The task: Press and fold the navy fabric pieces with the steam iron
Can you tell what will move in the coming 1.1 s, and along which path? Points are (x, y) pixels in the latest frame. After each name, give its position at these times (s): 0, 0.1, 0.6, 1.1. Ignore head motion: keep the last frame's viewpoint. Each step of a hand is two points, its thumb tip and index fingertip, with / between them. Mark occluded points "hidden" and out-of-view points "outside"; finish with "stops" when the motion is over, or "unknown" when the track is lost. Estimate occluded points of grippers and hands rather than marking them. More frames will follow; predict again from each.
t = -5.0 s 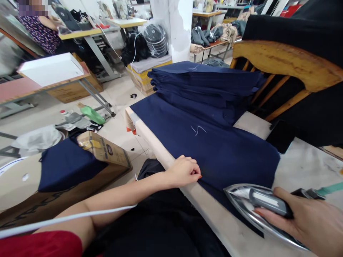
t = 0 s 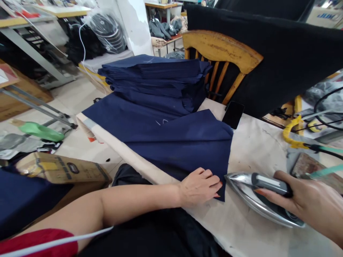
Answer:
steam iron: (265, 198) (256, 192) (229, 184) (200, 177)
left hand: (221, 197)/(221, 184) (221, 197)/(221, 186) (165, 164)/(165, 165) (164, 172)/(162, 174)
right hand: (265, 189)/(278, 189) (257, 186)/(268, 183) (230, 177)/(237, 176) (196, 175)/(209, 169)

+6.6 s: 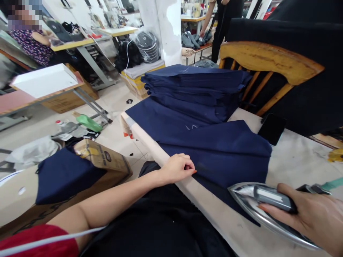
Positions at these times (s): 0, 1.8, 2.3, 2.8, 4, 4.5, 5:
steam iron: (268, 208) hidden hidden outside outside (305, 222) hidden
left hand: (194, 171)/(193, 172) (201, 181)/(200, 179) (215, 131)/(215, 127) (226, 196)/(226, 198) (254, 212)/(256, 200) (247, 203)/(248, 198) (193, 171)/(193, 173)

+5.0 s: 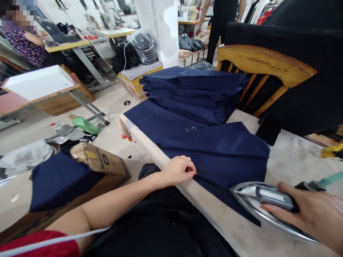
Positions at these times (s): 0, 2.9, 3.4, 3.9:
left hand: (194, 173)/(194, 175) (206, 184)/(206, 180) (214, 130)/(215, 129) (187, 152)/(193, 153)

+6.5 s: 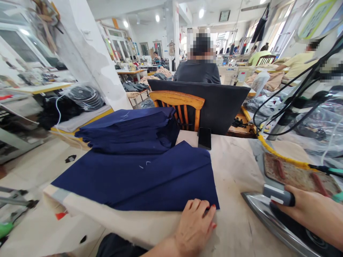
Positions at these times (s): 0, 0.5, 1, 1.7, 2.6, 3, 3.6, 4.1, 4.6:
steam iron: hidden hidden (278, 219) (261, 201) stops
left hand: (214, 223)/(217, 208) (220, 232)/(217, 207) (208, 203)/(207, 194) (191, 168)/(191, 169) (187, 167)/(188, 171) (192, 168)/(192, 169) (190, 165)/(190, 166) (186, 163)/(185, 165) (191, 165)/(191, 169)

